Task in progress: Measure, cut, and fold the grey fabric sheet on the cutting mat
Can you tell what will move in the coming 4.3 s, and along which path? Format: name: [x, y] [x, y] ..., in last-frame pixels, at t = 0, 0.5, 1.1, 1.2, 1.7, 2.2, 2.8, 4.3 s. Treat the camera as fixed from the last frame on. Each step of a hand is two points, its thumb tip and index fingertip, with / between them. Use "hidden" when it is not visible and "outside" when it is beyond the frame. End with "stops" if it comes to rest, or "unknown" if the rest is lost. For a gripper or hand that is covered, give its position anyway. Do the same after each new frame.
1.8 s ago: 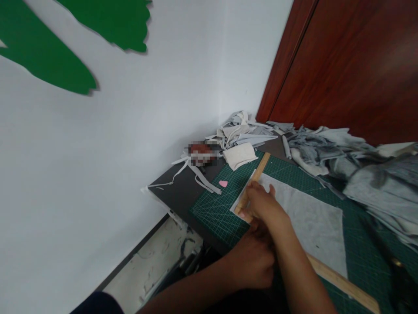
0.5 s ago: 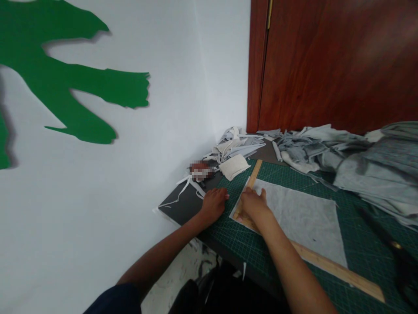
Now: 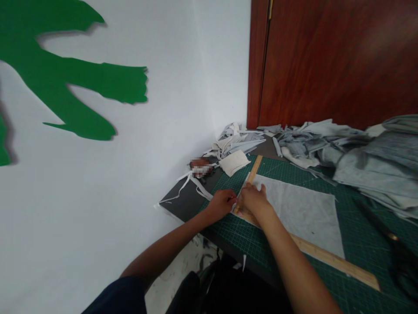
pink tailor's chalk: [233, 201] [235, 202] [231, 209] [231, 211] [230, 197] [243, 201] [246, 202] [287, 234]
left hand: [234, 200]/[236, 202] [236, 201]/[238, 204] [232, 209]/[234, 214] [232, 211]/[233, 217] [230, 196]/[230, 198] [242, 196]/[242, 201] [244, 197]/[243, 201] [248, 212]/[255, 214]
right hand: [240, 208]/[241, 194] [240, 202]/[241, 194] [240, 206]/[242, 196] [242, 208]/[242, 196] [243, 209]/[242, 195] [238, 202]/[242, 191] [241, 213]/[239, 190] [286, 237]/[286, 239]

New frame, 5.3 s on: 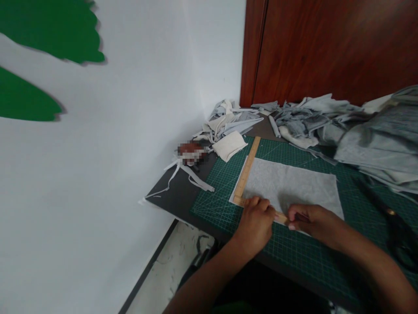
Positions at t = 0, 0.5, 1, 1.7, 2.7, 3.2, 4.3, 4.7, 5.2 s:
pink tailor's chalk: [291, 222] [289, 216] [294, 214] [274, 215] [286, 223] [328, 238] [283, 219] [287, 220] [338, 242]
left hand: [269, 216]/[273, 219] [268, 211]/[272, 216] [265, 207]/[273, 214] [264, 207]/[276, 216] [260, 208]/[273, 216] stops
right hand: [287, 225]/[293, 228] [286, 220]/[293, 221] [292, 214]/[285, 206] [284, 224]/[269, 213] [291, 230]/[282, 226] [342, 250]/[322, 241] [293, 227]/[281, 224] [294, 226]/[285, 226] [359, 256]/[337, 247]

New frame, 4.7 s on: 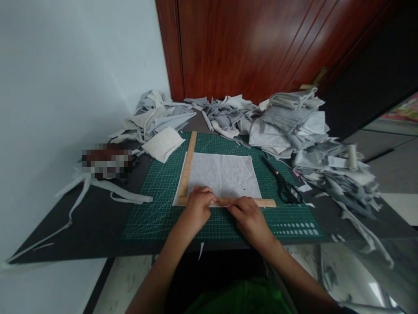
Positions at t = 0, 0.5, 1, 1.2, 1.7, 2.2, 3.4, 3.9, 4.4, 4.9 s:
pink tailor's chalk: [228, 207] [260, 208] [247, 207] [242, 208] [213, 206] [221, 208] [215, 198] [212, 197] [214, 209] [215, 210]
left hand: [206, 202]/[216, 207] [205, 204]/[216, 208] [207, 203]/[216, 208] [207, 203]/[217, 207] [207, 203]/[217, 207] [206, 203]/[219, 205] [216, 198]/[216, 205] [214, 197]/[213, 200] [211, 213]/[216, 212] [211, 212]/[215, 212]
right hand: [233, 209]/[228, 212] [270, 212]/[260, 212] [256, 212]/[245, 211] [249, 212]/[239, 211] [222, 210]/[210, 210] [226, 213]/[218, 213] [219, 204]/[216, 198] [218, 265]/[218, 205] [225, 266]/[218, 204] [225, 265]/[216, 206]

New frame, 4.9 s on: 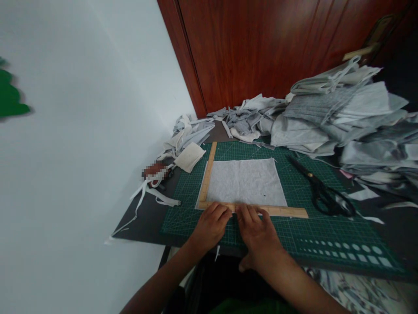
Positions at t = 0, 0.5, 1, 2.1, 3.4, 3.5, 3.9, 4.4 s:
pink tailor's chalk: [231, 215] [228, 214] [204, 211] [206, 212] [232, 214] [234, 212] [238, 203] [233, 200]
left hand: [227, 216]/[232, 216] [224, 215]/[227, 218] [199, 212]/[205, 213] [198, 212]/[207, 213] [229, 212]/[231, 217] [231, 209]/[233, 215] [238, 200]/[238, 204] [235, 202]/[236, 205]
right hand: [245, 271]/[235, 210] [245, 270]/[237, 210] [245, 270]/[237, 209] [246, 269]/[238, 209] [244, 269]/[237, 210] [244, 270]/[237, 209] [238, 271]/[237, 207] [244, 215]/[234, 200]

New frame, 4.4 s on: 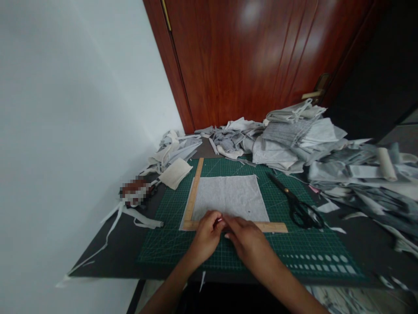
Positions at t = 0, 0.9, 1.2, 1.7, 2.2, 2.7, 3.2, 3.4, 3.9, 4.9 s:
pink tailor's chalk: [220, 220] [224, 259] [224, 256] stops
shorter wooden ruler: [195, 188] [195, 188] [195, 188] [195, 188] [209, 187] [226, 187] [253, 189] [258, 189] [253, 188] [253, 189]
left hand: [222, 222]/[223, 225] [215, 217]/[223, 216] [217, 214]/[222, 215] [193, 203]/[194, 205] [207, 208]/[212, 204] [231, 203]/[232, 192] [260, 215]/[260, 194] [266, 216]/[266, 198] [256, 205]/[259, 188] [243, 197]/[233, 178]
right hand: [231, 235]/[221, 219] [236, 261]/[223, 242] [232, 252]/[221, 239] [234, 253]/[220, 235] [234, 254]/[219, 236] [240, 258]/[223, 234] [232, 259]/[221, 234] [230, 255]/[221, 235] [237, 255]/[222, 236] [236, 258]/[222, 237]

